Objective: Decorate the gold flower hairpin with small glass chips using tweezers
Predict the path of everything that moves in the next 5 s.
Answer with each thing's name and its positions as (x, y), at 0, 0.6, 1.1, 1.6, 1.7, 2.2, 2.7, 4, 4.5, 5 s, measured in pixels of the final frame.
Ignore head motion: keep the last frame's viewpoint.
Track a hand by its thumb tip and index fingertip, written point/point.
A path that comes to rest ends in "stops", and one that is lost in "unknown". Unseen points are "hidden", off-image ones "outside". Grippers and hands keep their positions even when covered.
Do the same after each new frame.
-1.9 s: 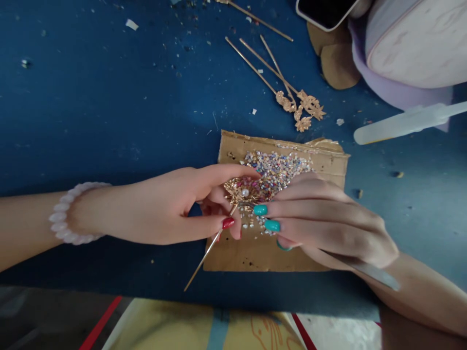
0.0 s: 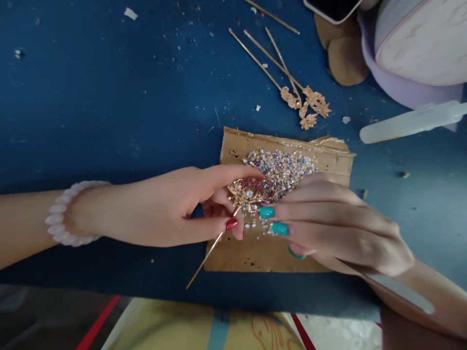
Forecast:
gold flower hairpin with pearl and pink chips: (244, 200) (243, 200) (243, 201) (244, 199) (243, 199) (243, 197) (239, 195) (230, 194) stops
metal tweezers: (344, 262) (341, 261) (332, 269) (324, 264) (322, 263) (334, 261) (338, 249) hidden hidden hidden
left hand: (229, 219)/(268, 177) (228, 220)/(272, 179) (229, 220)/(272, 177) (232, 221)/(266, 177) (234, 220)/(266, 177) (230, 219)/(267, 177) (228, 216)/(262, 179) (221, 213)/(253, 181) (223, 213)/(257, 184) (219, 214)/(253, 186)
right hand: (285, 238)/(277, 237) (284, 243)/(278, 243) (280, 244)/(274, 251) unknown

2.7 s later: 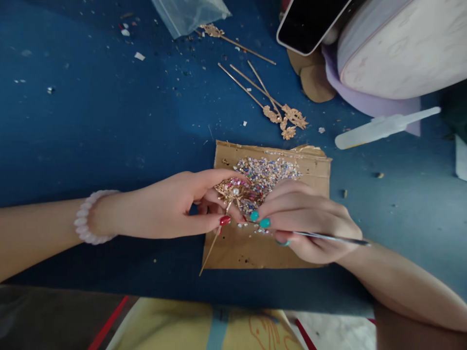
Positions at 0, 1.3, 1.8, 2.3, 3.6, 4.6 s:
gold flower hairpin with pearl and pink chips: (232, 197) (224, 197) (225, 197) (223, 199) (221, 200) (220, 198)
metal tweezers: (308, 234) hidden hidden hidden (317, 211) (326, 214)
left hand: (223, 216)/(251, 183) (216, 214)/(244, 185) (218, 213)/(247, 187) (214, 215)/(244, 189) (210, 219)/(250, 186) (209, 217)/(245, 185)

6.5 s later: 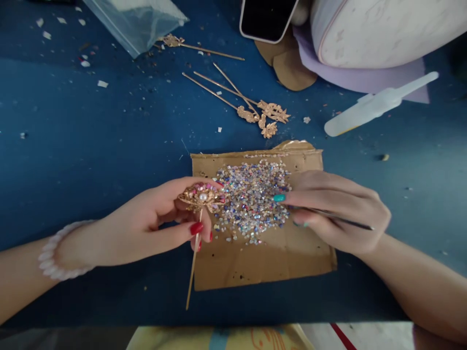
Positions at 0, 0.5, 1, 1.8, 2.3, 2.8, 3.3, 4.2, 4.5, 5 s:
metal tweezers: (321, 213) (276, 196) (287, 204) (289, 221) (294, 227) (296, 226) (297, 226) (299, 230) (299, 228) (308, 232)
right hand: (290, 214)/(279, 207) (263, 198)/(254, 196) (268, 205)/(265, 205) (273, 226)/(269, 222) (271, 227)/(272, 228) (275, 225)/(275, 227) (273, 223)/(274, 228) (274, 226)/(274, 231) (272, 226)/(273, 229) (286, 236)/(280, 238)

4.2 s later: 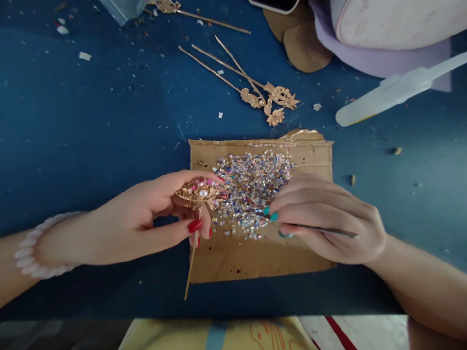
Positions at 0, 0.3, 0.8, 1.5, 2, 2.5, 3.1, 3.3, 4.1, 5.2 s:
metal tweezers: (305, 227) (305, 225) (316, 230) (322, 218) (327, 188) (334, 182) (323, 189) (324, 188) (322, 183) (319, 180)
right hand: (278, 222)/(277, 227) (276, 222)/(277, 224) (292, 234)/(284, 235) (291, 215)/(285, 215) (298, 186)/(296, 192) (300, 178)/(296, 183) (295, 185)/(291, 193) (295, 183)/(291, 190) (294, 179)/(293, 184) (297, 177)/(288, 182)

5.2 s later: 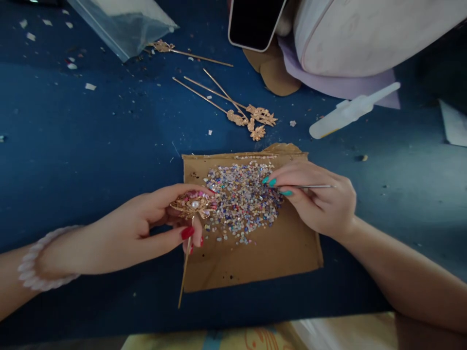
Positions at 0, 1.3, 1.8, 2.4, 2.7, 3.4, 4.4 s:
left hand: (188, 227)/(210, 195) (194, 226)/(220, 197) (195, 228)/(223, 195) (193, 227)/(217, 199) (192, 224)/(215, 196) (191, 226)/(215, 195) (191, 225)/(217, 198)
right hand: (278, 184)/(270, 188) (284, 181)/(273, 187) (284, 180)/(274, 186) (285, 181)/(273, 187) (287, 181)/(276, 187) (288, 183)/(276, 189) (288, 185)/(276, 189)

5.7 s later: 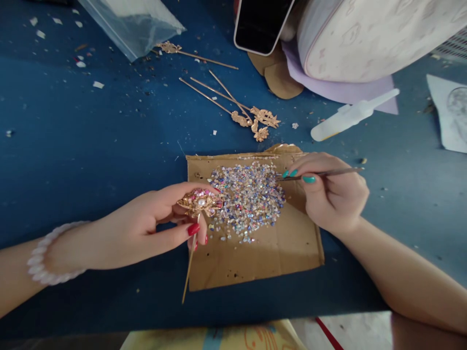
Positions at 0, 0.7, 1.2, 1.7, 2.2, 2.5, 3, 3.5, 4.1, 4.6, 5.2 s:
metal tweezers: (320, 174) (317, 173) (316, 175) (303, 171) (301, 169) (300, 168) (303, 169) (300, 171) (297, 238) (283, 258) (288, 234)
right hand: (305, 173)/(290, 179) (305, 172)/(293, 179) (303, 175)/(292, 181) (281, 171)/(279, 183) (281, 166)/(276, 174) (282, 165)/(277, 175) (284, 167)/(277, 174) (282, 168)/(276, 175) (272, 235)/(269, 238) (257, 257)/(259, 254) (264, 229)/(263, 233)

